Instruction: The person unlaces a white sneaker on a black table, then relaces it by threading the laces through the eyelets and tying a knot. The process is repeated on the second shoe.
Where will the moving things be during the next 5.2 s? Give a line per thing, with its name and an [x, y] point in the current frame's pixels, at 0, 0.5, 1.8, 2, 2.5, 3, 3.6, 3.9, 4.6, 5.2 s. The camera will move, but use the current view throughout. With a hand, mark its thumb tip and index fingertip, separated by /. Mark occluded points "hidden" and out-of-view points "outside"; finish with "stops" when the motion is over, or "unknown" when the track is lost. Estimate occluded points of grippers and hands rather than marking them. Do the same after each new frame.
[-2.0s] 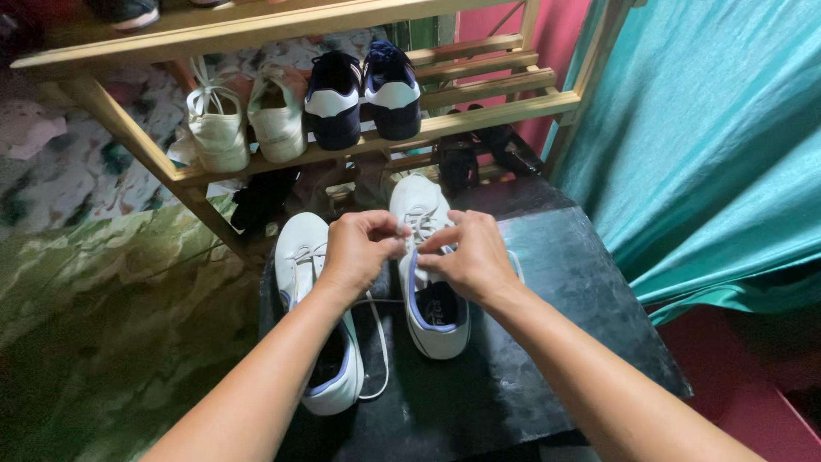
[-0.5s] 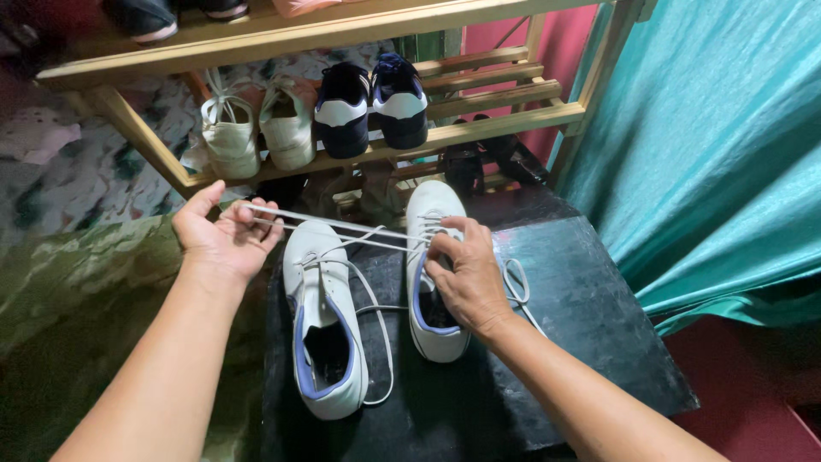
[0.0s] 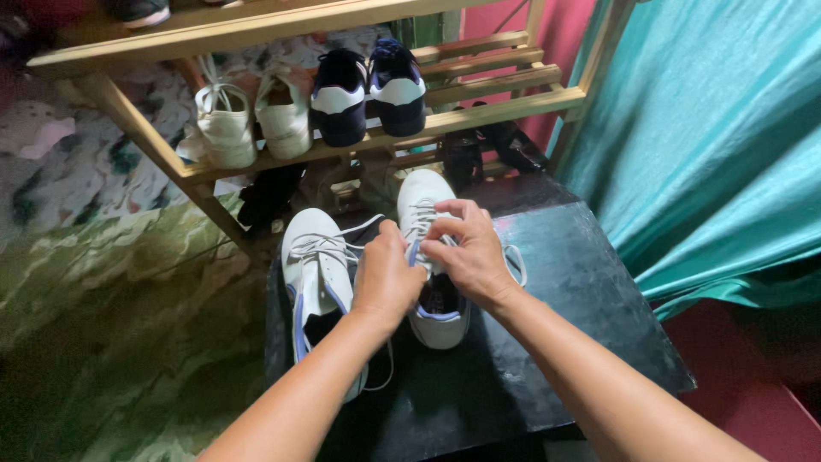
white shoelace: [421, 228] [453, 227] [445, 231] [452, 225] [452, 197] [438, 199] [424, 199] [414, 212] [421, 227] [427, 223]
left hand: [422, 267]/[402, 244] [412, 259]/[396, 239] [430, 228]/[435, 209] [450, 224]/[451, 210] [437, 176]/[434, 171] [395, 177]/[418, 193] [371, 173]/[385, 169] [358, 176]/[332, 159] [433, 253]/[422, 242] [422, 250]/[422, 246]
right hand: [425, 248]/[433, 244] outside [456, 210]/[456, 206] [474, 215]/[465, 205] [525, 199]/[530, 198] [582, 184]/[592, 196] [476, 202]/[472, 192] [447, 221]/[449, 209] [443, 225]/[439, 215] [431, 237]/[433, 221]

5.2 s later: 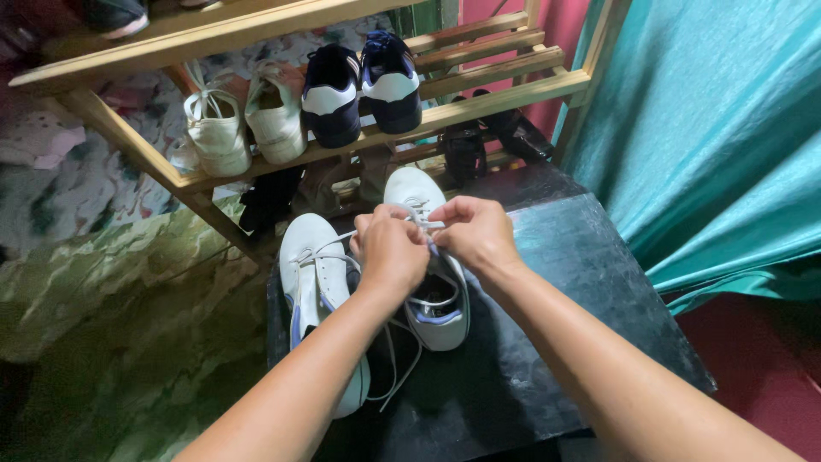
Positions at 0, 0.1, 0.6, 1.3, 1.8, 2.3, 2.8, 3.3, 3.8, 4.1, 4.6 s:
white sneaker with purple lining: [428, 261] [426, 259] [454, 247] [465, 253] [465, 241] [455, 240] [458, 239] [454, 236] [466, 237] [454, 238] [448, 240]
white shoelace: [423, 222] [420, 223] [421, 210] [443, 226] [484, 227] [438, 231] [439, 222] [438, 218] [451, 216] [446, 222] [430, 226]
left hand: [420, 249]/[420, 245] [420, 245]/[418, 246] [280, 185]/[288, 184] [415, 190]/[410, 179] [453, 236]/[433, 231] [428, 239]/[429, 236] [429, 239]/[429, 235] [431, 225]/[430, 234] [324, 187]/[329, 205] [445, 218]/[432, 229] [416, 216]/[415, 220]
right hand: [428, 237]/[430, 220] [425, 250]/[427, 228] [468, 234]/[474, 218] [423, 192]/[418, 184] [572, 115]/[579, 108] [445, 229]/[442, 232] [439, 230]/[446, 225] [446, 232]/[440, 197] [497, 225]/[488, 201] [483, 226]/[476, 196] [479, 230]/[472, 200]

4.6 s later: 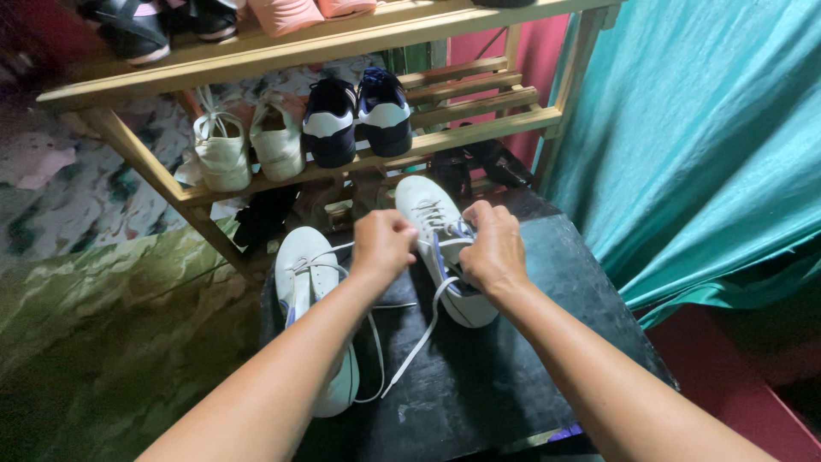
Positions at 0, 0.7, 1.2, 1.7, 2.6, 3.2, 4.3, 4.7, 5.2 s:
white sneaker with purple lining: [446, 252] [440, 247] [422, 267] [422, 267] [422, 267] [425, 264] [424, 265] [429, 257] [432, 258]
white shoelace: [430, 237] [405, 253] [430, 248] [413, 231] [414, 246] [425, 243] [424, 237] [450, 232] [460, 253]
left hand: [416, 229]/[416, 233] [283, 207]/[279, 195] [400, 262]/[410, 259] [393, 178]/[406, 192] [405, 234]/[403, 228] [435, 255]/[428, 255] [428, 260]/[426, 252] [411, 272]/[404, 225] [403, 237]/[379, 256]
right hand: [475, 243]/[470, 216] [450, 243]/[479, 246] [461, 203]/[457, 209] [444, 172]/[432, 190] [424, 255]/[440, 248] [452, 254]/[446, 250] [437, 251]/[441, 257] [587, 154]/[579, 157] [557, 188]/[559, 196]

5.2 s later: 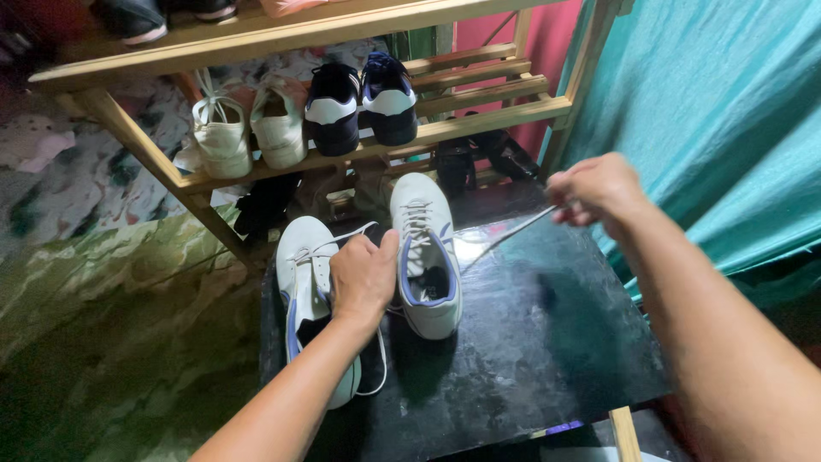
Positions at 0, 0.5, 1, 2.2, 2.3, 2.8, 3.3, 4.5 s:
white shoelace: [455, 250] [422, 227] [421, 222] [421, 230] [419, 229] [424, 210] [419, 228] [416, 232]
left hand: [396, 235]/[372, 254] [409, 227]/[418, 223] [413, 231]/[417, 224] [416, 219]/[419, 214] [415, 217]/[412, 210] [410, 221]/[402, 218] [412, 222]/[402, 215] [405, 255]/[397, 243]
right hand: [554, 184]/[556, 192] [423, 213]/[419, 198] [418, 199]/[413, 198] [426, 235]/[438, 224] [426, 232]/[440, 224] [469, 199]/[495, 176] [436, 231]/[424, 224] [451, 207]/[446, 217]

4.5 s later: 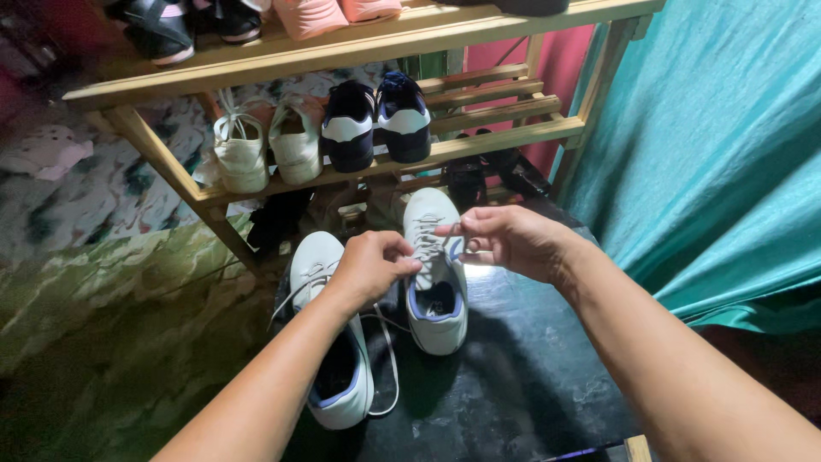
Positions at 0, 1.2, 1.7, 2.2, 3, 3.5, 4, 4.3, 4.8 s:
white shoelace: [428, 244] [424, 235] [425, 235] [429, 245] [430, 246] [428, 251] [422, 237] stops
left hand: [417, 266]/[410, 254] [417, 227]/[416, 219] [419, 218]/[418, 220] [426, 232]/[416, 224] [411, 259]/[392, 254] [399, 261]/[396, 252] [386, 199]/[390, 216] [395, 199]/[402, 209] [407, 213]/[413, 220]
right hand: [464, 220]/[459, 229] [430, 222]/[419, 214] [429, 237]/[433, 218] [433, 227]/[433, 223] [461, 246]/[460, 255] [459, 261]/[458, 265] [446, 205]/[439, 210] [428, 215]/[425, 214] [423, 232]/[419, 224]

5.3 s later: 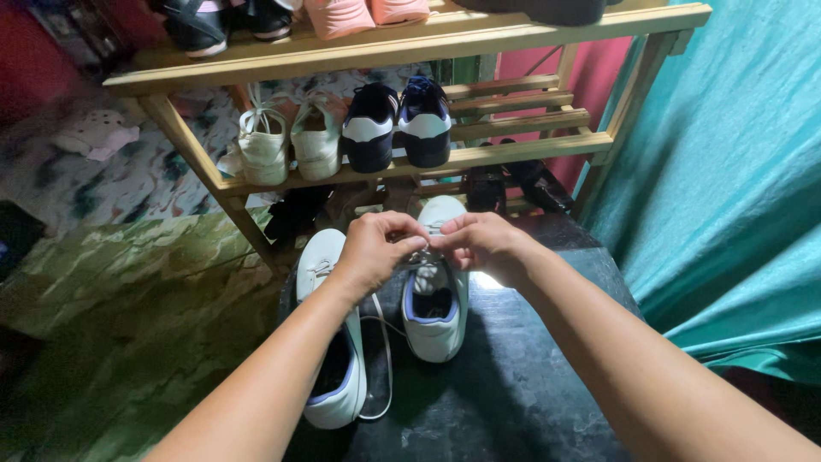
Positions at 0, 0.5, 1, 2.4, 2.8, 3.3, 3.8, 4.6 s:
white sneaker with purple lining: [436, 280] [436, 280] [436, 280] [439, 271] [485, 240] [565, 153] [581, 140] [569, 176]
white shoelace: [428, 249] [431, 248] [423, 248] [434, 247] [484, 217] [562, 121] [578, 101] [566, 142]
left hand: [423, 241]/[425, 235] [427, 235]/[417, 230] [417, 244]/[415, 232] [413, 264]/[414, 260] [467, 246]/[467, 223] [467, 231]/[470, 209] [445, 252]/[449, 230] [312, 314]/[306, 291]
right hand: [436, 242]/[442, 232] [433, 237]/[429, 242] [427, 240]/[431, 243] [448, 307]/[479, 320] [509, 269]/[510, 278] [596, 164]/[617, 177] [561, 162]/[617, 113] [338, 326]/[362, 318]

